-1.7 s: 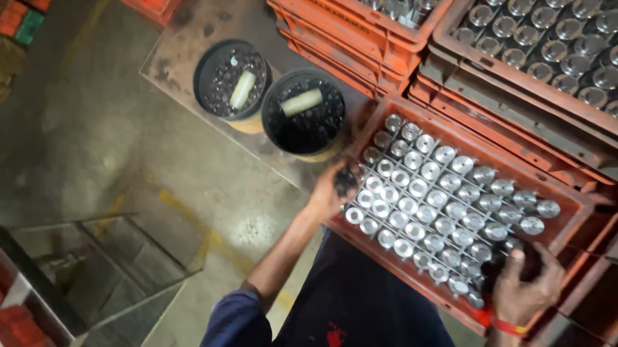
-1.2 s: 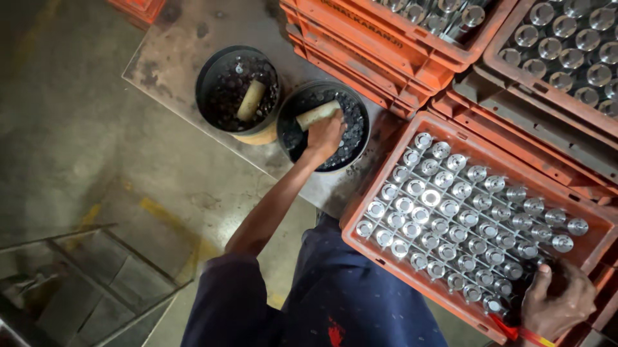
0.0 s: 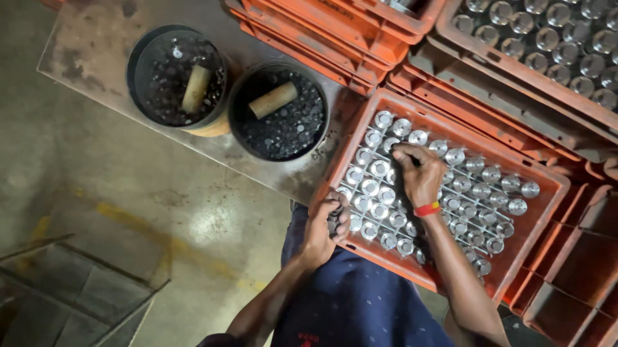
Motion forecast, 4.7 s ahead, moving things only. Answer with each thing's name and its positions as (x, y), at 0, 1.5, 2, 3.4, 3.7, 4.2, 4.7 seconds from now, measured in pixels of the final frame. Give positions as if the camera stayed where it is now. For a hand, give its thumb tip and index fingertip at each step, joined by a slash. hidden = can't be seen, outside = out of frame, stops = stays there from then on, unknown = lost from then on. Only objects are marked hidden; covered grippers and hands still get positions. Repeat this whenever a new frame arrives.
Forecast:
handful of small dark metal discs: (336, 218) (370, 200) (369, 214) (380, 221) (368, 212) (383, 212) (371, 205)
left hand: (332, 201)/(339, 204) (378, 197)/(382, 186) (369, 194)/(376, 200) (388, 210)/(396, 205) (372, 197)/(377, 197) (392, 207)/(396, 192) (346, 168)/(391, 168)
right hand: (396, 150)/(399, 145) (378, 208)/(374, 201) (413, 156)/(417, 155) (403, 215)/(403, 211) (422, 172)/(425, 167) (401, 206)/(396, 196) (432, 141)/(437, 139)

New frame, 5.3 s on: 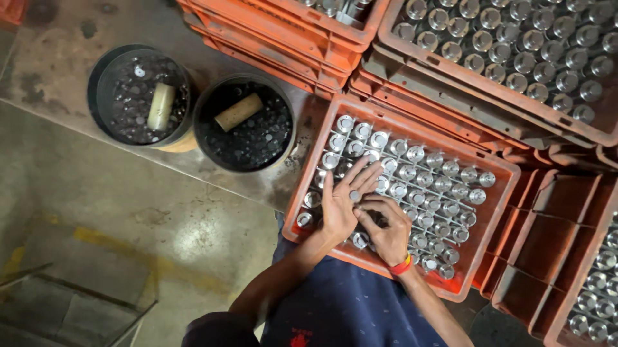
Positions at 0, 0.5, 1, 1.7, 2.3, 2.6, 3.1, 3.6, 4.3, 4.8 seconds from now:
handful of small dark metal discs: hidden hidden hidden hidden hidden hidden (109, 105) (109, 106) (109, 106) (369, 220)
left hand: (326, 170)/(368, 158) (315, 169)/(364, 160) (330, 181)/(372, 168) (256, 135)/(257, 127) (136, 87)/(125, 74) (145, 92)/(138, 87) (90, 76)/(102, 82) (151, 95)/(137, 87) (82, 78)/(92, 80) (374, 208)/(376, 204)
right hand: (361, 211)/(365, 203) (410, 167)/(414, 163) (395, 188)/(397, 184) (441, 187)/(442, 184) (423, 225)/(425, 220) (419, 247)/(423, 240) (429, 251)/(432, 244) (434, 250)/(438, 244) (435, 249)/(438, 243) (381, 227)/(383, 220)

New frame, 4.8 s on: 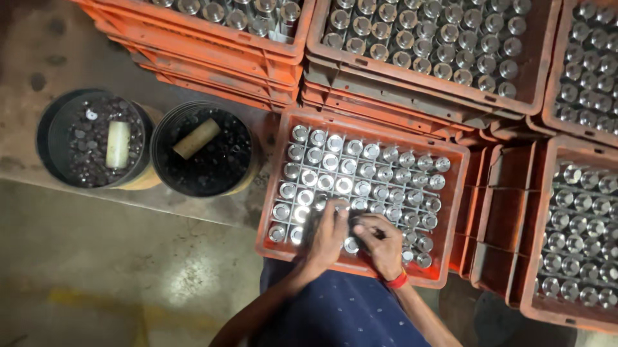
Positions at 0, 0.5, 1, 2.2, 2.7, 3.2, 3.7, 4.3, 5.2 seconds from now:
handful of small dark metal discs: (343, 224) (316, 225) (331, 217) (355, 226) (337, 228) (352, 234) (338, 231) (346, 239) hidden
left hand: (345, 211)/(347, 207) (312, 205)/(317, 205) (339, 207)/(347, 195) (363, 227)/(365, 212) (334, 207)/(348, 212) (355, 215)/(360, 217) (334, 209)/(342, 213) (348, 211)/(367, 211) (331, 192)/(363, 182)
right hand: (357, 229)/(357, 222) (406, 183)/(416, 180) (388, 174)/(388, 169) (369, 224)/(365, 221) (404, 169)/(408, 167) (368, 226)/(368, 219) (409, 152)/(412, 149) (409, 203)/(413, 193) (369, 221)/(366, 215)

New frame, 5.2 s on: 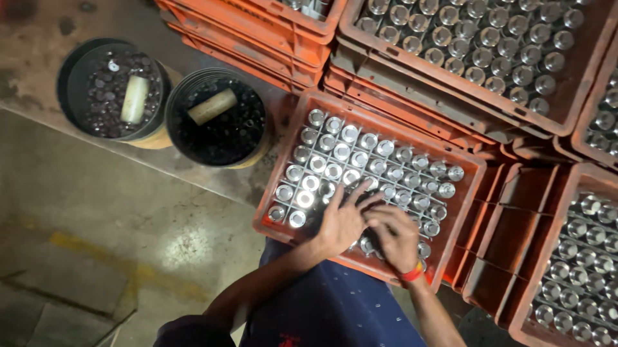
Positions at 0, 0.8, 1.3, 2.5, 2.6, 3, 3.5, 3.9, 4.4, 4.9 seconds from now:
handful of small dark metal discs: hidden hidden hidden hidden (351, 219) (337, 218) (355, 236) (340, 235) (331, 232) hidden
left hand: (339, 184)/(373, 180) (270, 171)/(275, 162) (130, 87)/(108, 69) (314, 189)/(319, 179) (364, 220)/(368, 200) (336, 205)/(345, 209) (367, 223)/(379, 210) (351, 222)/(358, 223) (341, 215)/(346, 218) (70, 78)/(109, 89)
right hand: (372, 219)/(370, 213) (470, 182)/(472, 181) (452, 220)/(457, 215) (397, 220)/(395, 214) (368, 229)/(366, 220) (447, 201)/(453, 198) (421, 215)/(418, 209) (457, 193)/(463, 191) (490, 169)/(495, 172) (406, 208)/(409, 205)

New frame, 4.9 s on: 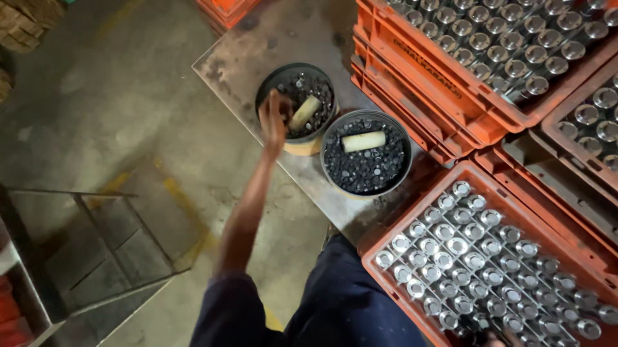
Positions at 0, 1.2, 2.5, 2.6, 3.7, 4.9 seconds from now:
cream plastic cylinder: (363, 142) outside outside outside outside outside
left hand: (272, 87)/(289, 102) outside/(492, 333) (420, 204)/(402, 200) (422, 204)/(403, 200) (431, 208)/(414, 197) (437, 211)/(424, 184)
right hand: (511, 322)/(512, 320) outside outside outside outside outside

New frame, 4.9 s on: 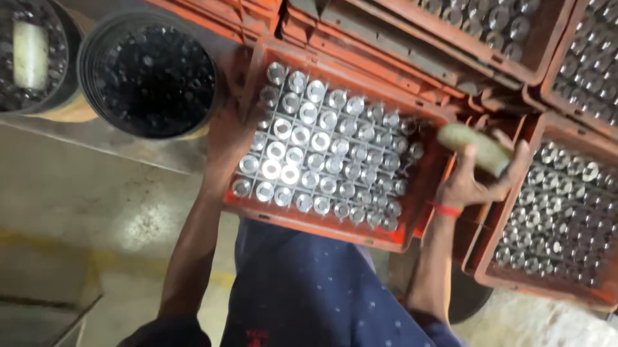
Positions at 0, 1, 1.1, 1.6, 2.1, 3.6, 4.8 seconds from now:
cream plastic cylinder: (474, 148) (397, 109) (427, 128) (427, 156) (412, 177) (378, 229) (343, 205)
left hand: (266, 102)/(243, 78) (267, 105)/(245, 98) (267, 106)/(247, 108) (267, 105)/(247, 100) (268, 101)/(237, 84) (268, 104)/(240, 77) (277, 107)/(256, 104)
right hand: (465, 147)/(505, 145) (397, 108)/(421, 92) (416, 126)/(454, 113) (420, 154)/(457, 146) (403, 170)/(432, 160) (368, 231)/(390, 226) (324, 209)/(339, 199)

